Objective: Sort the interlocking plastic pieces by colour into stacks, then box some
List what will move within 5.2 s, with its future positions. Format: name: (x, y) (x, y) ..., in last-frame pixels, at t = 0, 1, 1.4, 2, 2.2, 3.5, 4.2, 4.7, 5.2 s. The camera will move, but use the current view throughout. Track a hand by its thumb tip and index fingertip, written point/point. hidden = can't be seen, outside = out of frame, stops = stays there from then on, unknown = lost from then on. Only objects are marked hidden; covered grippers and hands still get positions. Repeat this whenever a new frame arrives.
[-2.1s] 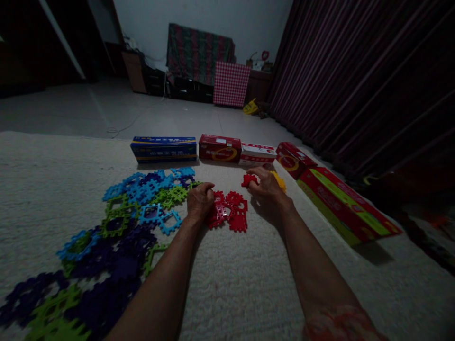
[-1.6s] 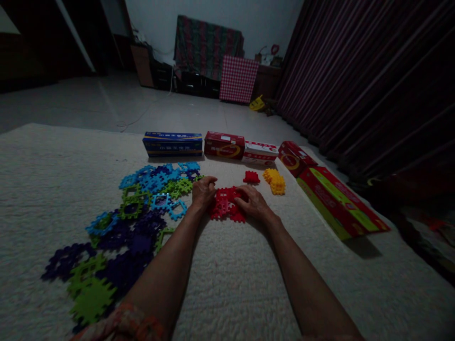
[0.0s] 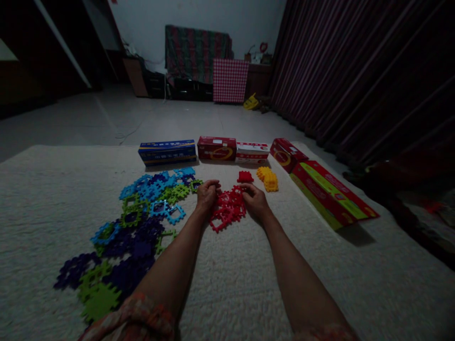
red solid toothed piece: (239, 189) (244, 173) stops
red toothed square piece: hidden hidden hidden hidden hidden (236, 195) (238, 188) (250, 197) (249, 192)
right hand: (244, 193)/(240, 186) (250, 180)/(243, 171) (248, 181)/(241, 171) (248, 180)/(241, 168) (249, 179)/(242, 167) (239, 192)/(232, 187) (247, 184)/(243, 185) (255, 201)/(250, 193) (249, 194)/(243, 182)

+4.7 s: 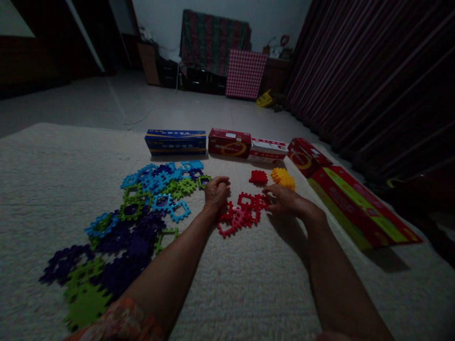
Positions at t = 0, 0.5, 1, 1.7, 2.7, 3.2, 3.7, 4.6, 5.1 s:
red toothed square piece: (262, 201) (263, 195) (262, 184) (263, 183) (262, 183) (263, 182) (263, 182) (263, 182) hidden
red toothed square frame: (246, 201) (246, 201) (246, 201) (246, 201) (246, 201) (246, 200) (246, 198) (251, 195) (263, 184)
right hand: (267, 205)/(262, 196) (262, 197)/(256, 183) (264, 188)/(260, 174) (264, 187)/(261, 174) (268, 189)/(261, 174) (250, 198)/(251, 200) (250, 195)/(252, 195) (252, 200)/(246, 190) (264, 190)/(262, 176)

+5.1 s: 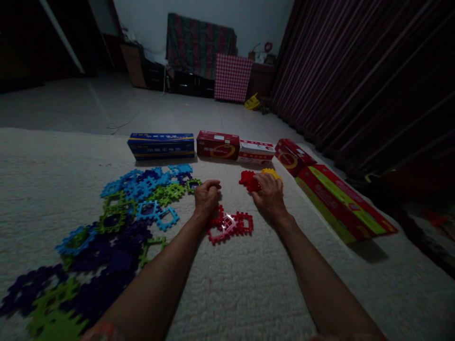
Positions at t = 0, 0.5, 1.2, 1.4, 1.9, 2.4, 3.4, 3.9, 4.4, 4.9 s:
red toothed square frame: (216, 217) (216, 217) (221, 208) (244, 193) (254, 187) (254, 187) (254, 187) (254, 187) (254, 187) hidden
red toothed square frame: (215, 233) (215, 233) (215, 233) (215, 233) (215, 233) (215, 233) (215, 233) (212, 239) (210, 243) (244, 197)
left hand: (216, 188)/(220, 183) (212, 186)/(214, 180) (211, 183)/(210, 178) (211, 183)/(211, 178) (213, 184)/(212, 179) (212, 184)/(213, 179) (213, 198)/(214, 192) (211, 193)/(211, 187) (210, 191)/(211, 184) (210, 190)/(211, 182)
right hand: (254, 191)/(252, 177) (249, 194)/(242, 185) (223, 216)/(218, 206) (244, 199)/(237, 188) (256, 194)/(254, 179) (257, 194)/(253, 179) (238, 233)/(225, 216) (223, 244)/(208, 238) (211, 255)/(208, 242) (241, 206)/(237, 191)

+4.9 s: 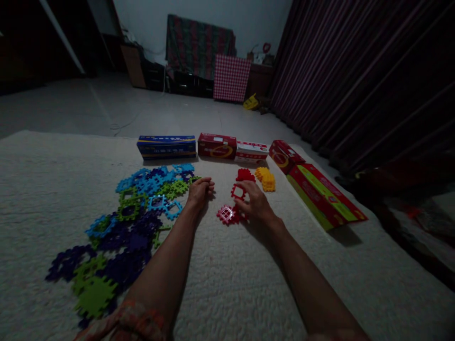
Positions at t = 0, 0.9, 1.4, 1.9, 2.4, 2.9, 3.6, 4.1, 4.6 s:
red toothed square frame: (239, 191) (249, 185) (249, 185) (249, 185) hidden hidden hidden hidden hidden
red lattice toothed piece: (227, 214) (227, 214) (225, 215) (222, 213) (243, 191) (249, 186) stops
red toothed square frame: (241, 214) (241, 214) (241, 214) (241, 214) (241, 214) (241, 214) (237, 204) (245, 200) (236, 199)
right hand: (237, 200)/(233, 187) (251, 194)/(246, 184) (225, 224)/(222, 206) (226, 219)/(220, 212) (245, 198)/(240, 182) (253, 193)/(251, 179) (240, 210)/(230, 200) (242, 205)/(236, 197) (235, 203)/(227, 197)

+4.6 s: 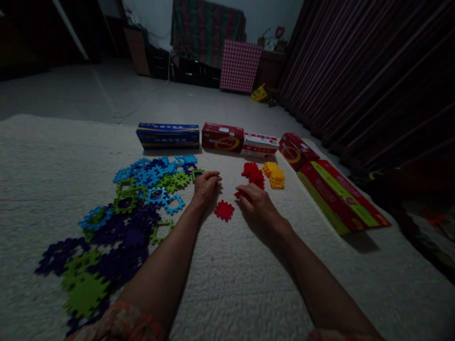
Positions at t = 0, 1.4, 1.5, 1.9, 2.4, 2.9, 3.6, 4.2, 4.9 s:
red toothed square frame: (243, 196) (257, 180) (257, 180) (257, 180) (257, 180) (257, 180) hidden hidden hidden
red solid gear piece: (224, 211) (224, 211) (224, 211) (224, 211) (224, 212) (235, 202) (256, 185) stops
left hand: (220, 179)/(219, 173) (219, 179)/(219, 174) (219, 179)/(219, 174) (218, 178)/(218, 173) (210, 176)/(209, 169) (212, 176)/(211, 170) (213, 176)/(212, 170) (213, 176)/(212, 171) (211, 181)/(215, 175)
right hand: (240, 200)/(232, 192) (261, 191)/(259, 174) (261, 191)/(258, 175) (256, 194)/(250, 183) (226, 223)/(220, 209) (239, 200)/(234, 201) (254, 192)/(252, 177) (259, 195)/(258, 178) (233, 203)/(224, 198)

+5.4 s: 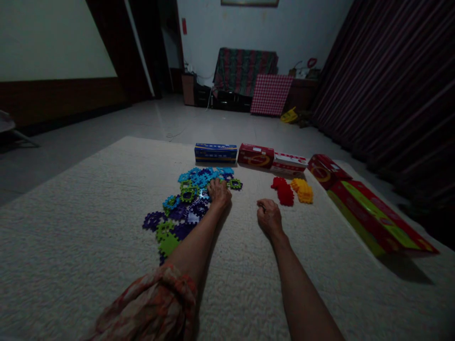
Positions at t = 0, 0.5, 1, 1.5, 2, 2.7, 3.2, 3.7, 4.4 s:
green toothed square frame: (235, 184) (243, 184) (249, 188) (258, 193) (255, 188) stops
small purple toothed piece: (235, 186) (243, 186) (247, 189) (255, 193) (248, 189) stops
left hand: (226, 190)/(229, 185) (242, 193)/(245, 189) (245, 196)/(249, 192) (251, 197)/(254, 186) (244, 192)/(246, 187) (243, 192)/(247, 186) (242, 179)/(247, 174) (208, 178)/(212, 172) (183, 186)/(183, 180)
right hand: (262, 209)/(256, 204) (262, 207)/(256, 202) (264, 204)/(258, 201) (259, 201)/(261, 190) (256, 189)/(254, 185) (257, 193)/(255, 183) (258, 197)/(254, 189) (238, 206)/(232, 198) (192, 193)/(196, 185)

